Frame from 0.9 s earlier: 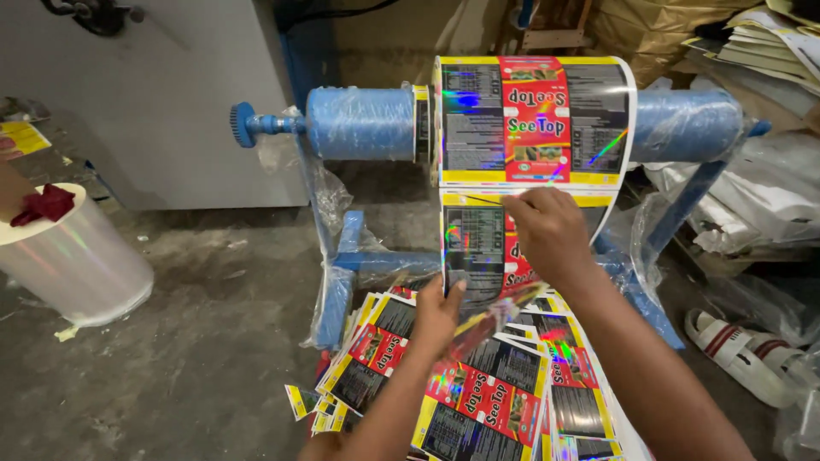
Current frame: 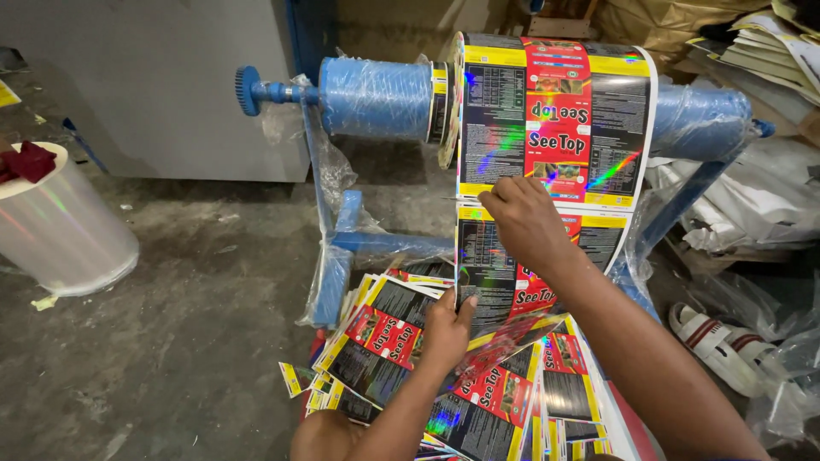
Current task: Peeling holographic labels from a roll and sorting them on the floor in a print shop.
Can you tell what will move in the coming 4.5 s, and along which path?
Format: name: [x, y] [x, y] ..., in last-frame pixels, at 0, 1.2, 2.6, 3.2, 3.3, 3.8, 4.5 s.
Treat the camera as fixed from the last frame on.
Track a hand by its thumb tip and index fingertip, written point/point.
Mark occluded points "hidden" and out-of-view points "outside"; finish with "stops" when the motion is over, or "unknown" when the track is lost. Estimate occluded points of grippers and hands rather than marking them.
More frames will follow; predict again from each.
roll of holographic SeeTop labels: [553, 118] [553, 118] [534, 113] [563, 97] [569, 95] [553, 106] [552, 108]
holographic SeeTop label sheet: [532, 275] [529, 286] [454, 399] stops
holographic SeeTop label sheet: hidden hidden hidden [551, 219] [549, 237] [526, 296] [527, 311]
thin cutting blade: hidden hidden [630, 191] [643, 321] [635, 357] hidden hidden
right hand: [499, 212]/[484, 198] [626, 226]/[619, 220] [641, 200]/[637, 202] [642, 345]/[643, 347] [634, 378]/[632, 380] [626, 374]/[626, 365] [647, 302]/[645, 303]

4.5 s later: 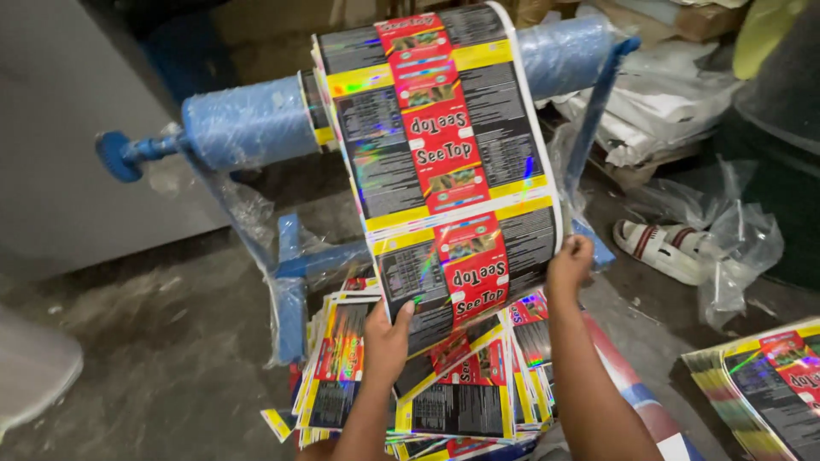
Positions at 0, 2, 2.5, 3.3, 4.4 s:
roll of holographic SeeTop labels: [420, 90] [437, 85] [423, 78] [422, 79] [432, 91]
holographic SeeTop label sheet: [468, 282] [424, 351] stops
holographic SeeTop label sheet: hidden [445, 156] [442, 181] [463, 265] [455, 304]
thin cutting blade: hidden [521, 163] [536, 183] [553, 298] hidden
right hand: [572, 236]/[571, 238] [531, 171]/[530, 174] [543, 197]/[538, 195] [565, 304]/[559, 301] [544, 286]/[545, 284]

